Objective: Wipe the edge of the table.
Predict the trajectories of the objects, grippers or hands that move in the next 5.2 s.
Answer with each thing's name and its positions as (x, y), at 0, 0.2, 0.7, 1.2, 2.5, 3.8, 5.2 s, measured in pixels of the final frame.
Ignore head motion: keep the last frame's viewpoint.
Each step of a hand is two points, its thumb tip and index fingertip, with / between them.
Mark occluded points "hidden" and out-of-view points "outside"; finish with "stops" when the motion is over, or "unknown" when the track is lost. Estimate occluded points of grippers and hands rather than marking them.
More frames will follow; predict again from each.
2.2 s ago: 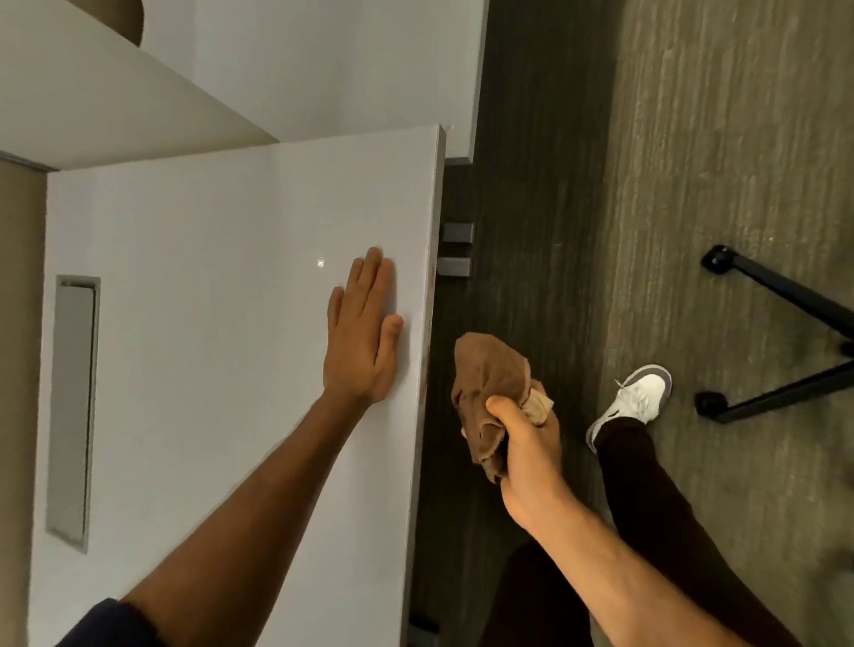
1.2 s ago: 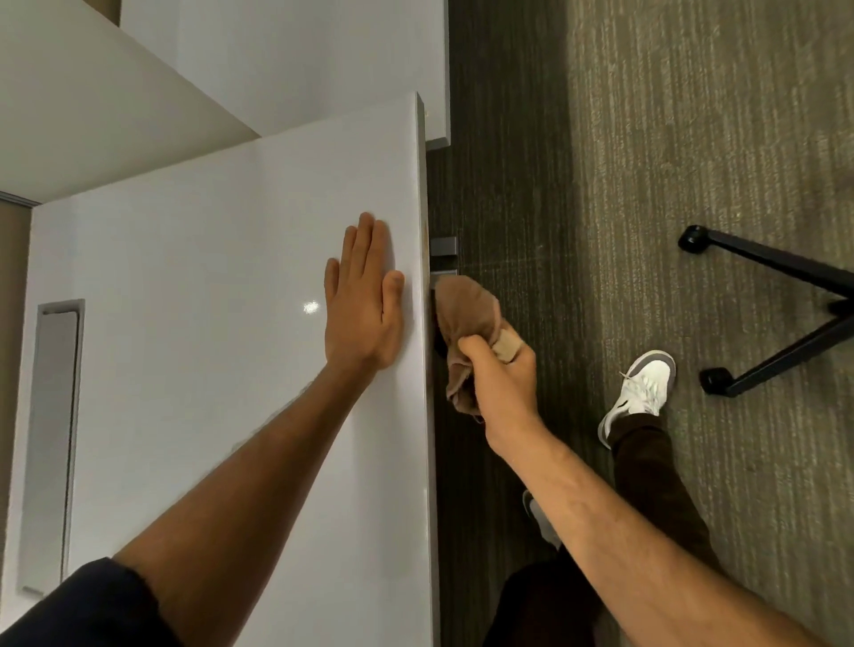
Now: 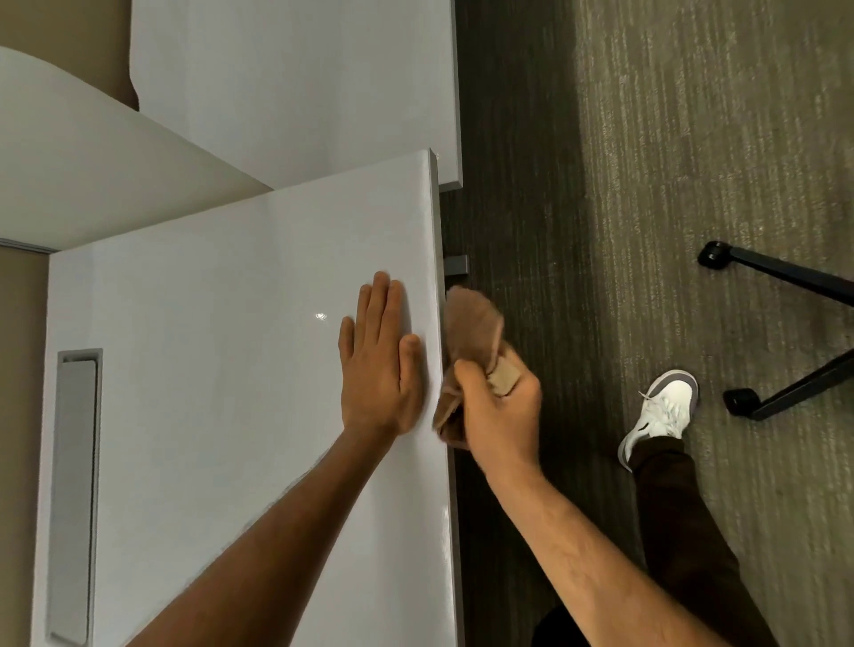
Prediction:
brown rag: (470, 355) (452, 355) (446, 266) (472, 187) (454, 419) (421, 125) (335, 166)
left hand: (413, 330)/(389, 284) (411, 335)/(390, 287) (413, 336)/(393, 289) (408, 224)/(383, 179) (407, 226)/(382, 182) (355, 198)/(296, 202) (365, 211)/(305, 212)
right hand: (457, 362)/(455, 348) (440, 361)/(438, 342) (438, 267)/(433, 247) (466, 194)/(458, 177) (436, 423)/(455, 375) (424, 132)/(401, 101) (333, 172)/(310, 170)

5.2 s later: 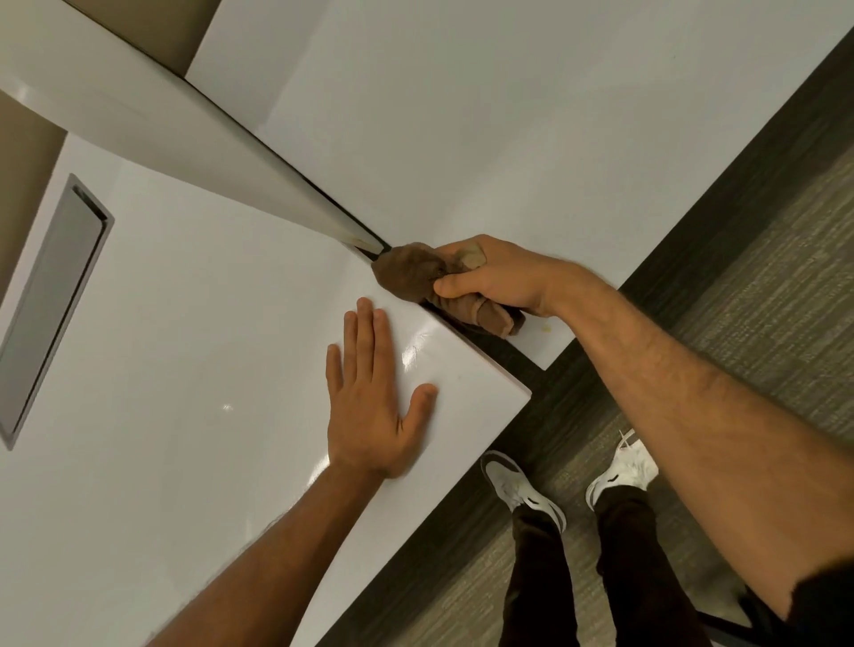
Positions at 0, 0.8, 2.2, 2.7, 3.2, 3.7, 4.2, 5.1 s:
brown rag: (440, 284) (564, 327) (493, 368) (566, 389) (485, 459) (445, 597) (400, 445) (290, 365)
left hand: (429, 377)/(376, 311) (429, 377)/(378, 310) (428, 377)/(376, 312) (430, 375)/(377, 309) (427, 372)/(372, 311) (303, 530)/(282, 471) (241, 545)/(194, 506) (235, 543)/(201, 501)
right hand: (434, 286)/(412, 270) (574, 302)/(541, 278) (484, 381)/(476, 361) (553, 379)/(547, 365) (451, 468)/(486, 428) (412, 608)/(418, 558) (338, 470)/(377, 386) (240, 386)/(266, 327)

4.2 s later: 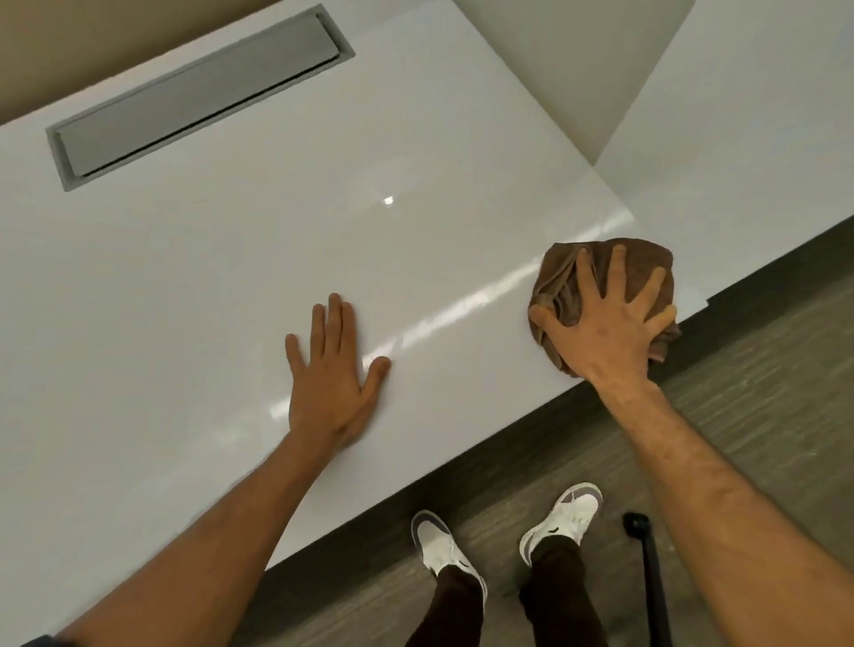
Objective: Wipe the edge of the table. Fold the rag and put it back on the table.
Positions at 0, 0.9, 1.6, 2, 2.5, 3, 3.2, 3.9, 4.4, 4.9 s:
brown rag: (603, 300) (508, 219) (283, 346) (423, 308) (536, 350) (429, 458) (446, 492) (631, 470) (702, 598) (432, 323)
left hand: (379, 357)/(342, 306) (375, 353)/(342, 309) (247, 398)/(208, 363) (272, 409)/(225, 371) (287, 409)/(234, 371) (325, 447)/(314, 403) (335, 490)/(331, 427) (489, 386)/(443, 318) (582, 335)/(496, 201) (347, 179)/(253, 1)
right hand: (534, 307)/(586, 258) (451, 218)/(484, 189) (255, 405)/(236, 356) (414, 346)/(393, 301) (493, 377)/(509, 333) (433, 425)/(407, 426) (485, 416)/(420, 444) outside/(738, 231) unknown

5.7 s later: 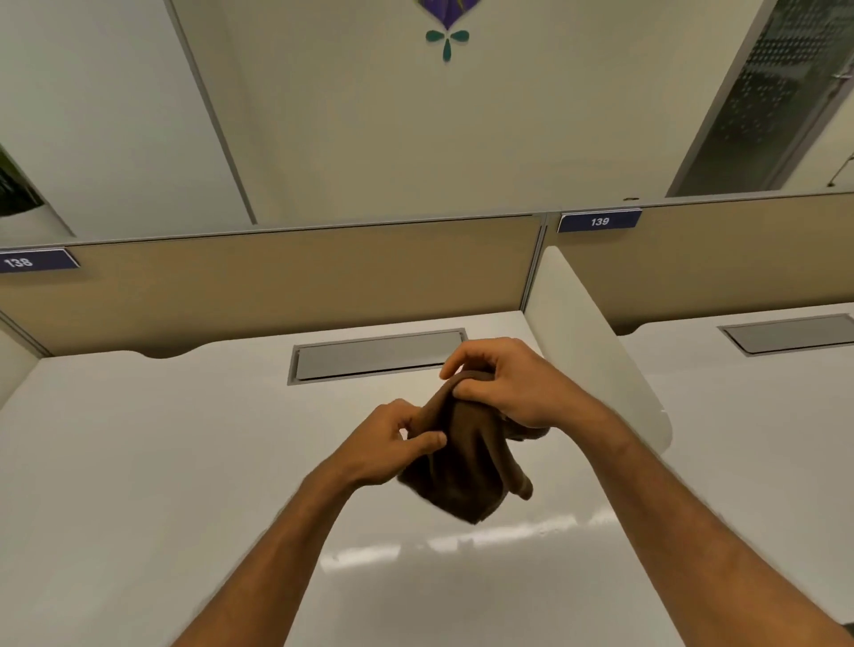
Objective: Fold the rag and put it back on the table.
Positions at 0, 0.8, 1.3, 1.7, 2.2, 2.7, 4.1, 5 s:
brown rag: (467, 447) (418, 455) (395, 450) (391, 450) (425, 412) (441, 425) (456, 449) (520, 415)
left hand: (443, 426)/(437, 439) (377, 394)/(398, 399) (344, 404)/(378, 400) (339, 411)/(364, 402) (362, 406)/(363, 403) (378, 403)/(377, 378) (424, 419)/(439, 422) (502, 414)/(486, 391)
right hand: (455, 377)/(446, 370) (483, 418)/(476, 432) (435, 421)/(416, 430) (426, 425)/(412, 413) (477, 395)/(485, 384) (497, 375)/(512, 373) (460, 451)/(485, 417) (521, 405)/(523, 395)

